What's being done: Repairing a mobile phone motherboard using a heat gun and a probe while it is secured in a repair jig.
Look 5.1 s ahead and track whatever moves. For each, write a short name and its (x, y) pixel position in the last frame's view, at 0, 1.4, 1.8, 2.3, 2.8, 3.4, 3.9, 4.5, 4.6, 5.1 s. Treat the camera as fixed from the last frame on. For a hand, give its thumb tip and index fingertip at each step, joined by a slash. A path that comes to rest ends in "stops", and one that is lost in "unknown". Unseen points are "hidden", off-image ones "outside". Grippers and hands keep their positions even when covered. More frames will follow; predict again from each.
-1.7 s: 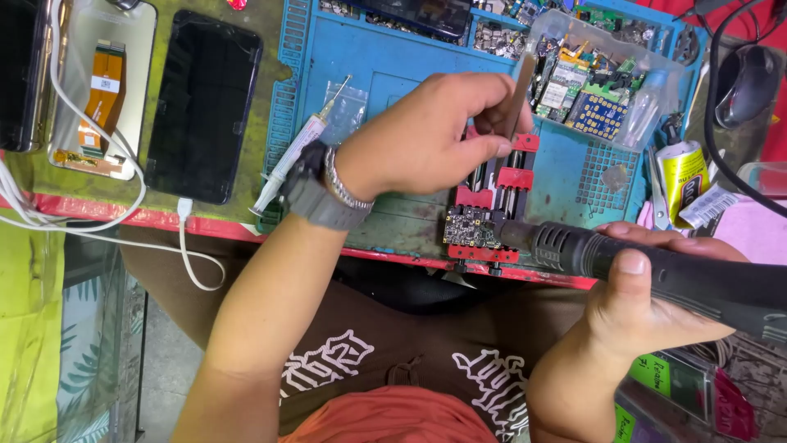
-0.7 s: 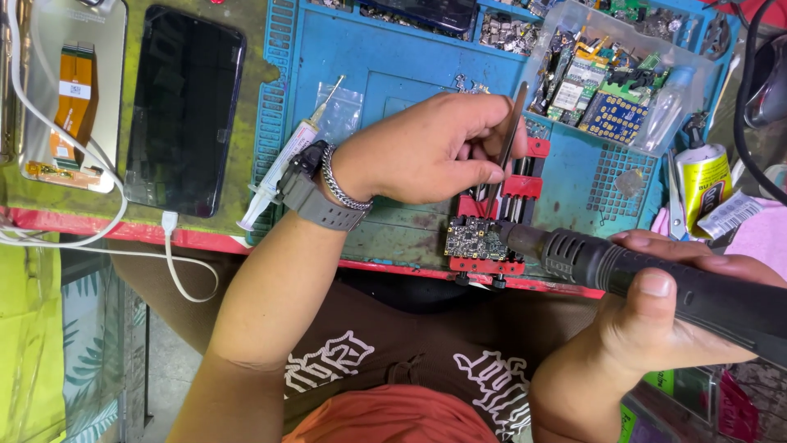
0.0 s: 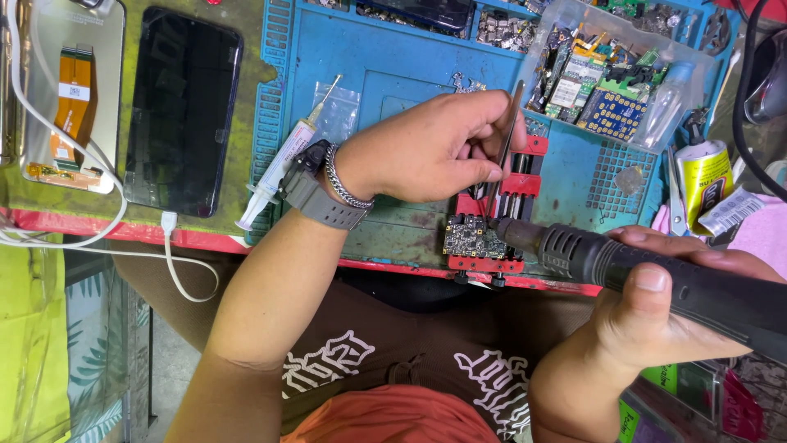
black hot air gun: (658, 278) (675, 266) (676, 266) (669, 264) (668, 264) (663, 268) stops
right hand: (652, 269)/(716, 266) (697, 257)/(726, 249) (695, 257)/(724, 248) (689, 256)/(713, 245) (685, 256)/(709, 245) (675, 260)/(703, 248) (675, 260)/(711, 252) stops

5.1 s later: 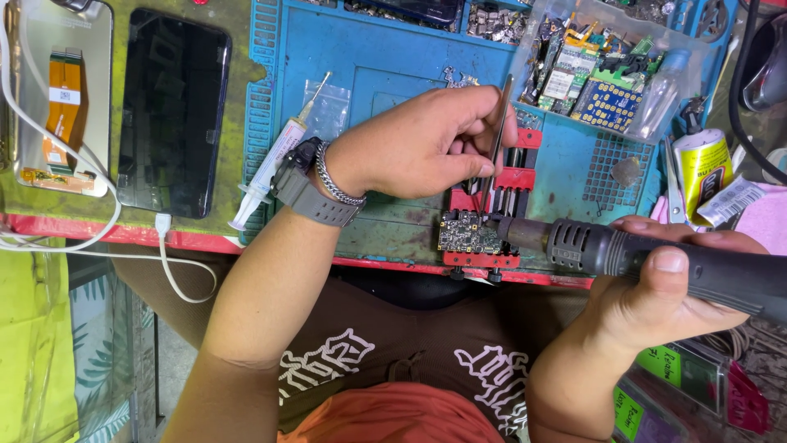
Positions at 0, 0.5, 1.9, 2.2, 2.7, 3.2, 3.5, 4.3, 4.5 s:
black hot air gun: (658, 261) (657, 261) (653, 287) stops
right hand: (673, 253)/(708, 243) (669, 253)/(705, 240) (650, 278)/(707, 276) (645, 281)/(707, 276) (647, 279)/(708, 274) stops

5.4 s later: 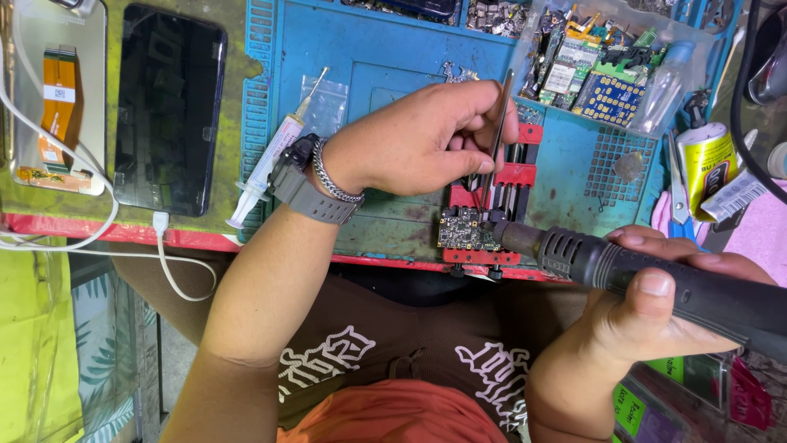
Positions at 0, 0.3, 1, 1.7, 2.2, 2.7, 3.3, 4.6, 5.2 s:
black hot air gun: (657, 283) (657, 284) (657, 285) (680, 296) (707, 302) (713, 301) (706, 293) (707, 294) (688, 289)
metal tweezers: (496, 140) (496, 141) (496, 142) (491, 138) (486, 121) (469, 127) (470, 129) (467, 134) (322, 89)
left hand: (488, 162)/(508, 143) (488, 162)/(508, 143) (488, 162)/(508, 143) (484, 158)/(503, 136) (481, 143)/(500, 117) (467, 141)/(480, 118) (468, 146)/(482, 125) (465, 147)/(476, 126) (330, 102)/(323, 76)
right hand: (653, 273)/(714, 269) (656, 273)/(714, 271) (656, 272)/(715, 269) (701, 292)/(742, 287) (740, 312)/(775, 304) (738, 304)/(770, 297) (737, 308)/(774, 297) stops

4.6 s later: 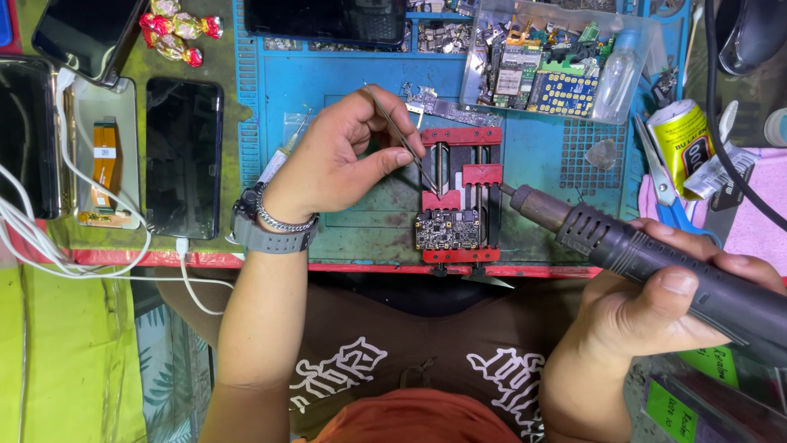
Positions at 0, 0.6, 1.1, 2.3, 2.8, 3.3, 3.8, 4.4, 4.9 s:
black hot air gun: (658, 265) (639, 262) (638, 258) (665, 305) (672, 242) (734, 248) (735, 307) (673, 314) (615, 311)
metal tweezers: (403, 140) (272, 119) (280, 115) (310, 259) (346, 214) (346, 261) (324, 282) (331, 269) (330, 274)
left hand: (406, 152)/(407, 132) (283, 129)/(268, 109) (290, 123)/(279, 107) (328, 263)/(310, 254) (344, 219)/(351, 212) (361, 259)/(362, 242) (318, 291)/(321, 279) (343, 272)/(340, 259) (344, 275)/(342, 265)
right hand: (677, 274)/(730, 268) (681, 280)/(722, 267) (677, 274)/(722, 264) (669, 312)/(735, 290) (628, 237)/(677, 213) (745, 264)/(756, 219) outside (732, 354)/(783, 299) (644, 351)/(694, 290)

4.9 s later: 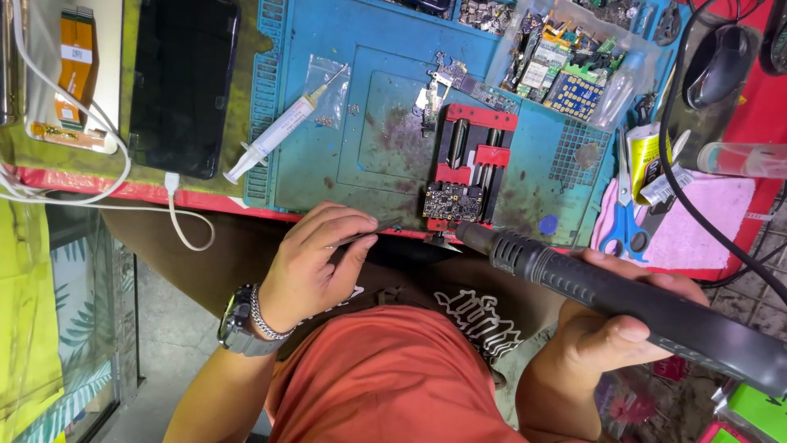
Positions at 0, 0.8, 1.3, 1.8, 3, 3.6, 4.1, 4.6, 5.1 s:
black hot air gun: (609, 293) (712, 272) hidden hidden hidden hidden hidden hidden hidden
metal tweezers: (359, 235) (353, 199) (357, 198) (354, 192) (375, 194) (362, 194) (369, 205) (357, 202) (365, 196)
left hand: (371, 237)/(372, 229) (357, 205)/(353, 193) (354, 199)/(354, 190) (363, 194)/(361, 186) (366, 201)/(370, 190) (363, 197)/(367, 192) (368, 207)/(370, 200) (367, 199)/(370, 193) (361, 198)/(359, 185)
right hand: (635, 325)/(665, 282) outside unknown

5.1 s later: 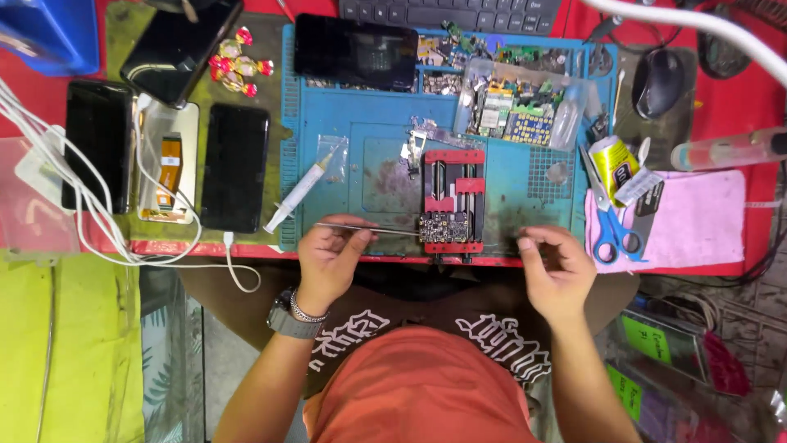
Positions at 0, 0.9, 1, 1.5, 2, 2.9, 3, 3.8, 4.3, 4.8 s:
metal tweezers: (366, 229) (370, 229) (370, 229) (372, 230) (369, 228) (367, 237) (364, 237) (370, 238) (315, 235) (365, 270)
small phone circuit board: (444, 228) (444, 228) (444, 228) (444, 228) (444, 228) (444, 228) (444, 228) (447, 233) (401, 208) (379, 211)
left hand: (363, 230)/(361, 221) (369, 229)/(363, 222) (369, 230)/(362, 223) (371, 231)/(364, 223) (370, 230)/(363, 223) (363, 233)/(355, 231) (359, 233)/(352, 231) (369, 232)/(359, 231) (313, 230)/(300, 232) (363, 297)/(366, 304)
right hand: (524, 236)/(528, 228) (446, 263)/(425, 263) (448, 265)/(427, 265) (448, 269)/(427, 268) (440, 277)/(425, 272) (448, 274)/(428, 277) (445, 278)/(435, 275) (437, 283)/(435, 280) (434, 284)/(431, 281) (431, 287)/(426, 286)

